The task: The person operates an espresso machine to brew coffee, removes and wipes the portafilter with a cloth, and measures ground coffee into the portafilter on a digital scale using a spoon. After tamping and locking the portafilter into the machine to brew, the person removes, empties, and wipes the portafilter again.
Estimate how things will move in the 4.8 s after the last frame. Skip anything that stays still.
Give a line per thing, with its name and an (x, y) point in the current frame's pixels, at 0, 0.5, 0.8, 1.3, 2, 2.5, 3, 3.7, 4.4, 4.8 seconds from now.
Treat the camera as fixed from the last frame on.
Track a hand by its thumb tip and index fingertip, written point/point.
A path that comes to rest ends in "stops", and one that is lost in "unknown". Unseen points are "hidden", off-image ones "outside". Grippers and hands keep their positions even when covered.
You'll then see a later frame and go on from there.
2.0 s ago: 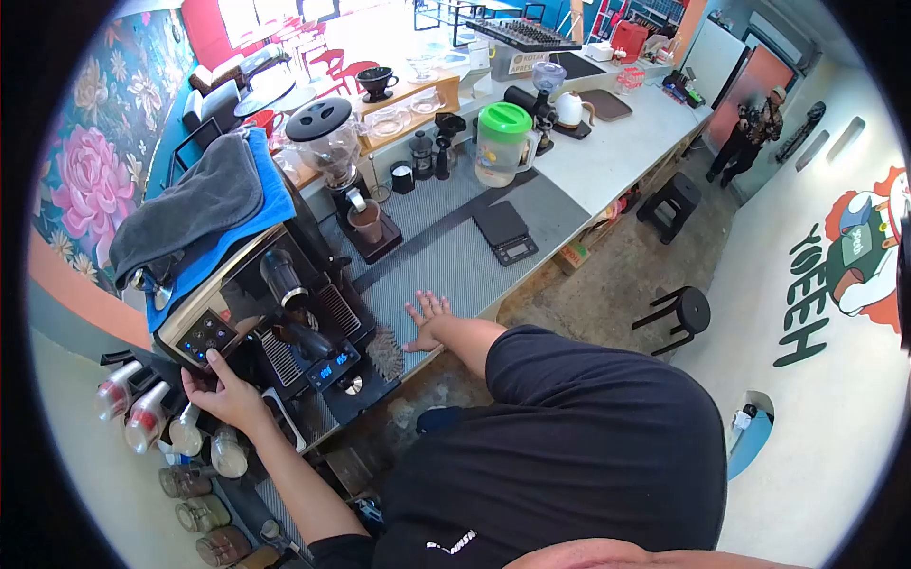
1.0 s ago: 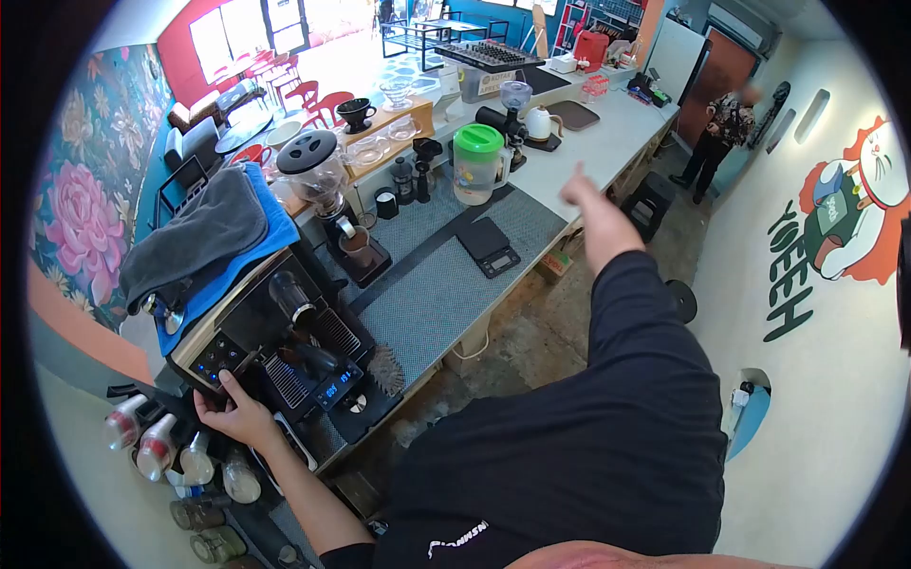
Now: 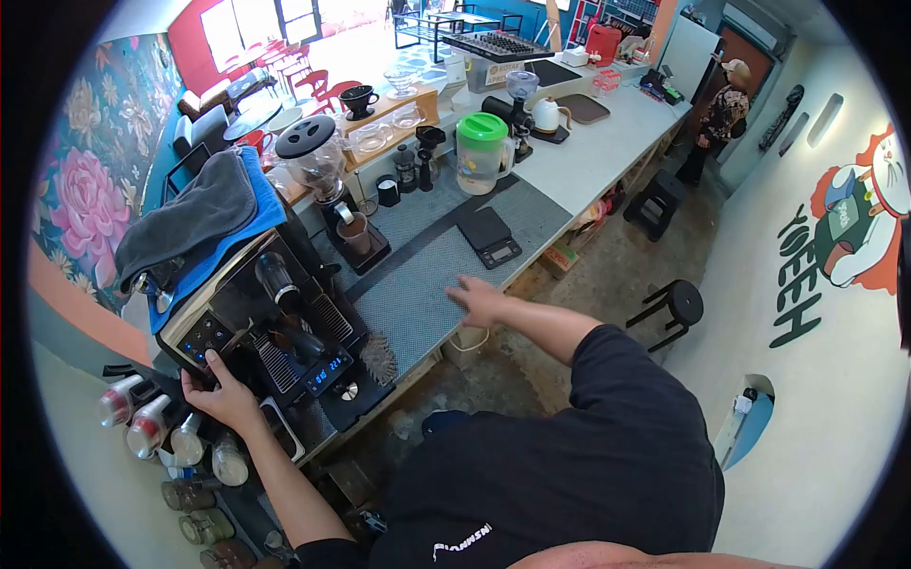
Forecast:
right hand: (462, 324)/(450, 288) (434, 342)/(433, 298) stops

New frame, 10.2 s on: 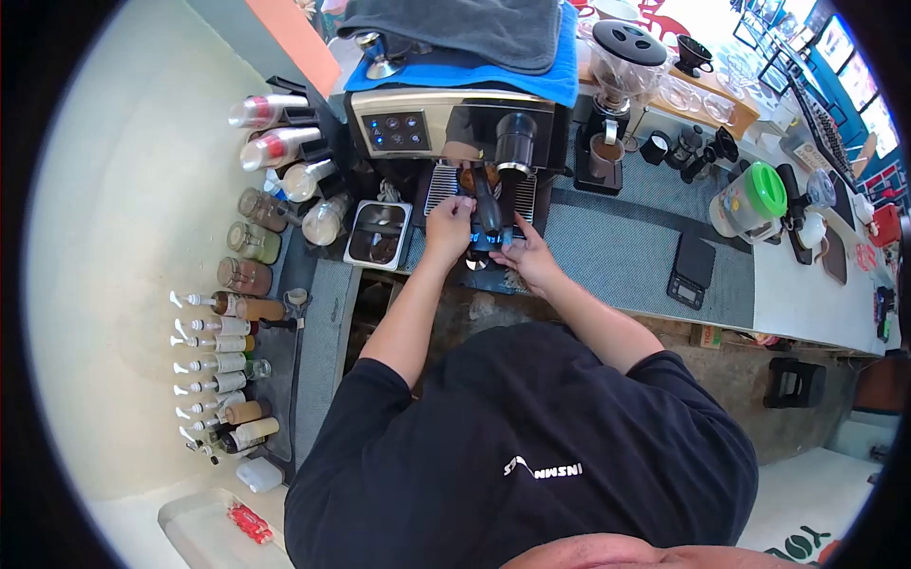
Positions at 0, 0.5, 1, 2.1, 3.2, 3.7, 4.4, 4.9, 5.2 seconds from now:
black digital scale with blue display: (487, 228) (566, 246) (596, 247) stops
gray shaggy cloth: (523, 265) (523, 265) (523, 265) (523, 265) (523, 265) (523, 265) (513, 277) (505, 287) (500, 293)
metal cup of ground coffee: (605, 154) (605, 154) (605, 154) (610, 149) (617, 139) (609, 141) (610, 137) hidden hidden
left hand: (469, 200)/(471, 206) (459, 210)/(466, 214) (464, 218)/(464, 215) (522, 268)/(524, 274) (527, 276)/(530, 280) (579, 251)/(578, 250) (527, 268)/(527, 266) (515, 273)/(521, 262) (489, 291)/(493, 281)
right hand: (504, 248)/(516, 216) (589, 291)/(590, 254) (610, 284)/(613, 257) (601, 173)/(622, 146) (604, 152)/(603, 146) (625, 152)/(619, 144) (536, 218)/(517, 217) (469, 183)/(474, 199) (464, 181)/(464, 194)

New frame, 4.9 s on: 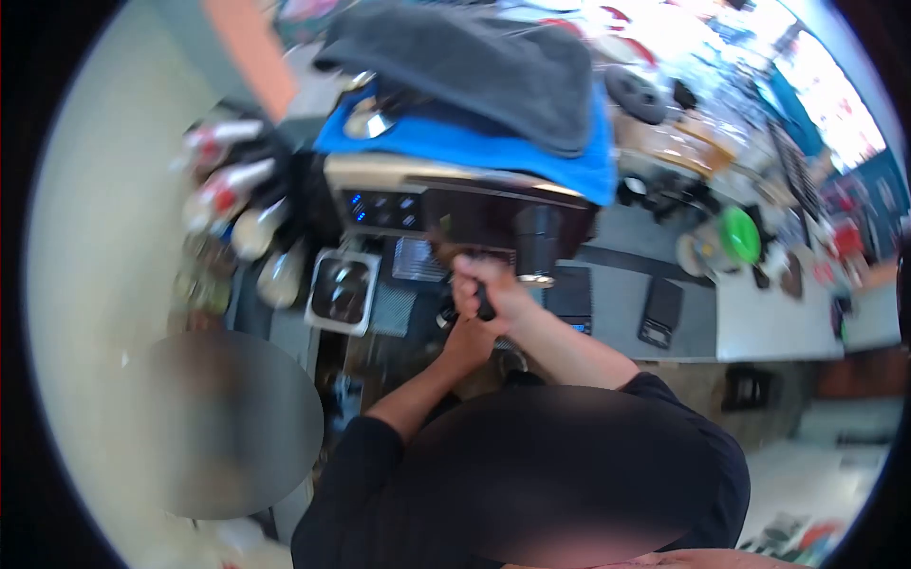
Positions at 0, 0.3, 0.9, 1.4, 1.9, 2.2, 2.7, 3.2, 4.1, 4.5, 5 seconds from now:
portafilter with black handle: (481, 292) (464, 284) (388, 242) (410, 280) (348, 295) (342, 295) (325, 298) (341, 303) (249, 406) (276, 434) (276, 402)
gray shaggy cloth: (483, 346) (481, 352) (377, 288) (372, 322) (350, 335) (356, 333) (341, 345) (324, 354) (262, 413) (286, 409) (265, 380)
left hand: (494, 333)/(500, 321) (473, 359)/(474, 345) (342, 292)/(361, 275) (333, 323)/(354, 306) (320, 342)/(331, 329) (324, 341)/(335, 328) (309, 359)/(316, 343) (285, 368)/(294, 349) (235, 419)/(235, 392) (260, 393)/(283, 399) (242, 383)/(252, 366)
right hand: (461, 257)/(466, 275) (455, 255)/(455, 269) (387, 220)/(384, 215) (388, 302)/(392, 302) (364, 319)/(366, 297) (361, 322)/(358, 297) (346, 324)/(344, 299) (356, 318)/(356, 309) (289, 421)/(265, 395) (304, 412)/(279, 422) (312, 412)/(288, 393)

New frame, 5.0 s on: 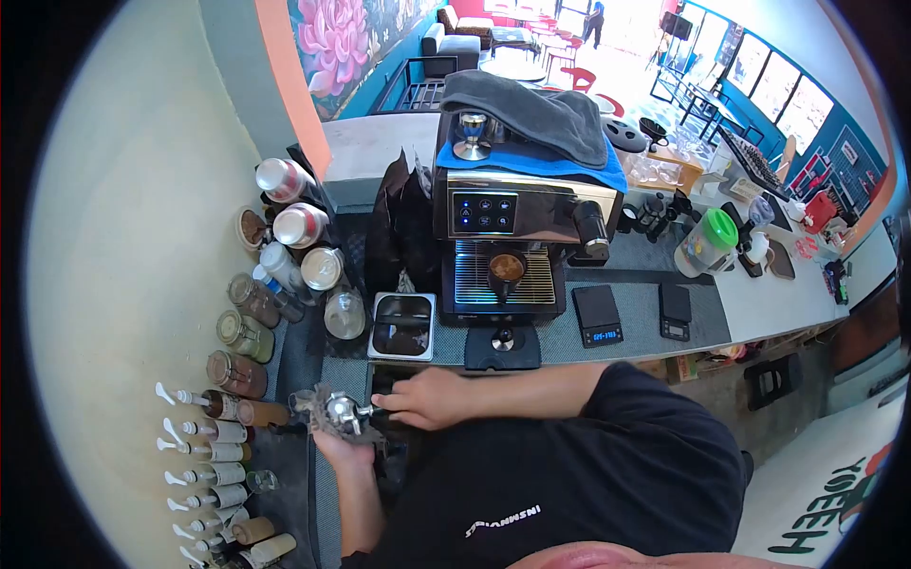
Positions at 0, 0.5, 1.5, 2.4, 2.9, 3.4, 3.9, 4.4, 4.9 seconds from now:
portafilter with black handle: (362, 413) (374, 424) (382, 387) (379, 367) (474, 363) (616, 334) (589, 301) stops
gray shaggy cloth: (327, 414) (363, 424) (337, 394) (355, 395) (425, 369) (546, 337) (553, 329) stops
left hand: (314, 405)/(325, 388) (349, 389)/(373, 397) (372, 412)/(356, 392) (350, 385)/(347, 369) (412, 351)/(436, 342) (556, 345)/(541, 351) (556, 353)/(537, 339) (549, 355)/(533, 341) (582, 335)/(572, 341)
right hand: (401, 419)/(375, 402) (414, 415)/(388, 412) (405, 396)/(399, 394) (404, 394)/(399, 379) (497, 372)/(483, 353) (632, 341)/(623, 340) (613, 305)/(605, 292) (617, 301)/(616, 283) (627, 330)/(625, 334)

